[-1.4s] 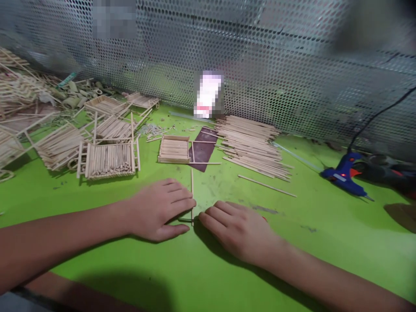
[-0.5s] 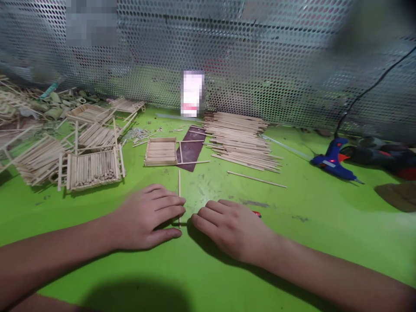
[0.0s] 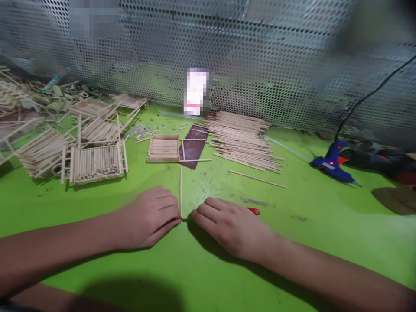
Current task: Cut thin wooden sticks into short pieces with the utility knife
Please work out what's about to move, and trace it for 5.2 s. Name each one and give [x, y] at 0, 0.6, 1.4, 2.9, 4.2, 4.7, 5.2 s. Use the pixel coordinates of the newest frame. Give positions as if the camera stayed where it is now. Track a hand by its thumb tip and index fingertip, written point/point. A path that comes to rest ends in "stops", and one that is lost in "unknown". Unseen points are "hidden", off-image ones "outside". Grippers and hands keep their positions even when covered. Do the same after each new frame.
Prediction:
red and black utility knife: [218, 215] [202, 216] [227, 213] [225, 214] [226, 213] [212, 212] [211, 218]
short thin wooden stick: [181, 195] [171, 196] [197, 189] [193, 189] [193, 189] [183, 188] [184, 194]
left hand: [181, 218]/[177, 222] [163, 215]/[158, 222] [195, 228]/[204, 193] [193, 215]/[198, 197] [190, 207]/[186, 212] [176, 206]/[172, 211] [180, 223]/[193, 202]
right hand: [199, 223]/[194, 224] [186, 222]/[182, 221] [212, 216]/[205, 214] [207, 217]/[204, 217] [213, 214]/[201, 212] [196, 214]/[190, 214] [195, 223]/[192, 224]

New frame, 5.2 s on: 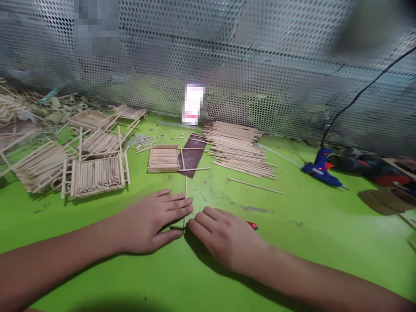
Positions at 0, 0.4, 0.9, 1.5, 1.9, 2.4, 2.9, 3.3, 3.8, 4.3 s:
red and black utility knife: [214, 227] [212, 226] [214, 226] [219, 226] [216, 227] [210, 229] [230, 240] [238, 184] [244, 193] [244, 193]
short thin wooden stick: [185, 204] [182, 203] [183, 203] [184, 204] [181, 204] [177, 211] [187, 206] [180, 217] [188, 214] [199, 206]
left hand: [183, 234]/[194, 211] [178, 229]/[191, 211] [182, 235]/[191, 210] [183, 227]/[183, 224] [178, 222]/[170, 231] [166, 210]/[183, 203] [193, 213]/[184, 218] [187, 213]/[183, 214] [196, 222]/[202, 216] [187, 218]/[196, 208]
right hand: [197, 232]/[195, 233] [194, 233]/[188, 230] [197, 233]/[195, 234] [202, 231]/[197, 233] [196, 231]/[195, 233] [197, 228]/[193, 229] [210, 206]/[208, 211] [223, 175]/[223, 176] [198, 217]/[194, 210] [208, 208]/[210, 212]

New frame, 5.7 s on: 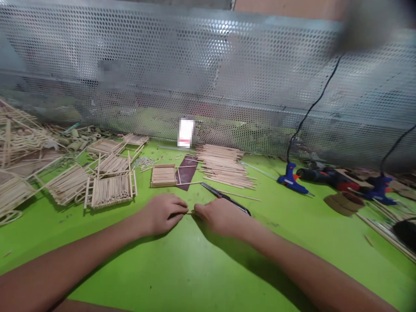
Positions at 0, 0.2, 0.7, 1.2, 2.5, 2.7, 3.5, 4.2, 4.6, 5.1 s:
left hand: [183, 215]/[190, 213] [181, 212]/[185, 213] [180, 209]/[178, 212] [165, 189]/[170, 192] [128, 170]/[123, 175] [137, 175]/[136, 179] [146, 179]/[148, 181] [149, 179]/[151, 181] stops
right hand: [200, 214]/[203, 217] [196, 213]/[201, 216] [193, 211]/[200, 215] [193, 210]/[200, 215] [194, 210]/[201, 214] [193, 211]/[200, 215] [193, 215]/[191, 215] stops

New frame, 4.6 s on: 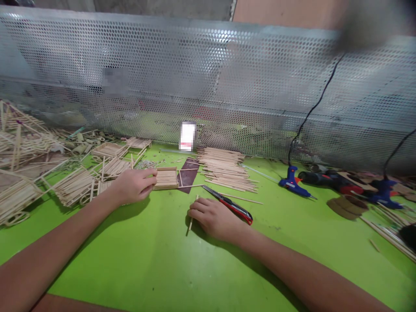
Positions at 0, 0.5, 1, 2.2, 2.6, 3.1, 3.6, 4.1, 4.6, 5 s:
red and black utility knife: [229, 204] [229, 204] [229, 204] [229, 204] [229, 204] [229, 204] [227, 202] [226, 199] [224, 208] [224, 215]
left hand: [151, 182]/[153, 185] [151, 183]/[153, 185] [151, 184]/[154, 186] [151, 185]/[154, 187] [151, 185]/[155, 187] [152, 186]/[155, 189] [168, 208]/[167, 214] [167, 208]/[166, 213] [167, 208]/[170, 212] [167, 207]/[170, 211]
right hand: [192, 219]/[189, 218] [193, 218]/[189, 217] [195, 218]/[191, 216] [193, 217]/[189, 216] [194, 218]/[189, 217] [192, 220]/[186, 217] [207, 194]/[208, 188] [220, 196]/[221, 196] [217, 206]/[210, 203] [212, 213]/[206, 211]

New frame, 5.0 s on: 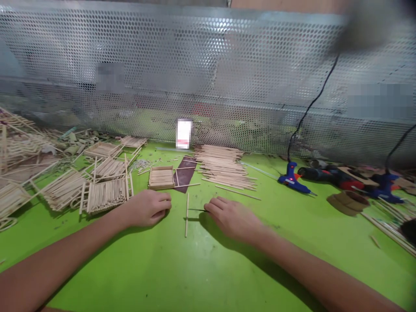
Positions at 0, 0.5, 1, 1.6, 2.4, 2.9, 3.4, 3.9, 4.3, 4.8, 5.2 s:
red and black utility knife: [221, 214] [218, 225] [218, 229] [217, 228] [216, 231] [216, 231] [217, 234] [220, 239] [219, 238] [217, 237] [216, 236]
left hand: [163, 208]/[166, 211] [163, 207]/[165, 211] [164, 208]/[167, 210] [177, 219]/[192, 214] [177, 220]/[191, 213] [176, 219]/[191, 213] [175, 229]/[189, 226] [174, 231]/[187, 229] [174, 232]/[187, 228] [179, 233]/[174, 238] [180, 232]/[179, 236]
right hand: [209, 212]/[204, 210] [207, 225]/[203, 225] [207, 230]/[204, 230] [203, 229]/[203, 231] [205, 234]/[200, 234] [203, 234]/[200, 234] [206, 237]/[200, 235] [208, 239]/[199, 240] [207, 238]/[199, 239] [208, 238]/[202, 241] [208, 236]/[204, 239]

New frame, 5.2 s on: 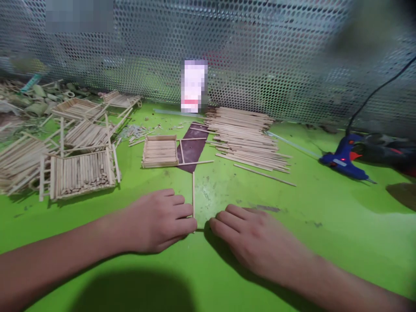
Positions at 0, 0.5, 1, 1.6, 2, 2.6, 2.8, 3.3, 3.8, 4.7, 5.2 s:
red and black utility knife: [234, 231] [233, 230] [225, 229] [224, 229] [228, 229] [230, 230] [229, 229] [214, 223] [241, 232] [232, 235] [233, 235]
short thin wooden stick: [194, 202] [193, 203] [188, 202] [188, 203] [188, 202] [188, 203] [186, 203] [177, 201] [203, 206] [200, 208] [199, 206]
left hand: [186, 225]/[184, 230] [186, 226]/[181, 235] [175, 225]/[170, 234] [194, 233]/[193, 220] [191, 231]/[193, 219] [183, 226]/[184, 232] [182, 224]/[181, 235] [166, 221]/[167, 230] [193, 227]/[188, 231] [200, 239]/[201, 218] [205, 237]/[206, 217]
right hand: [223, 231]/[217, 234] [222, 231]/[215, 233] [209, 231]/[205, 235] [206, 235]/[204, 235] [212, 235]/[208, 234] [212, 235]/[207, 235] [210, 236]/[207, 235] [194, 231]/[191, 232] [220, 233]/[217, 235] [211, 239]/[209, 238] [213, 238]/[213, 238]

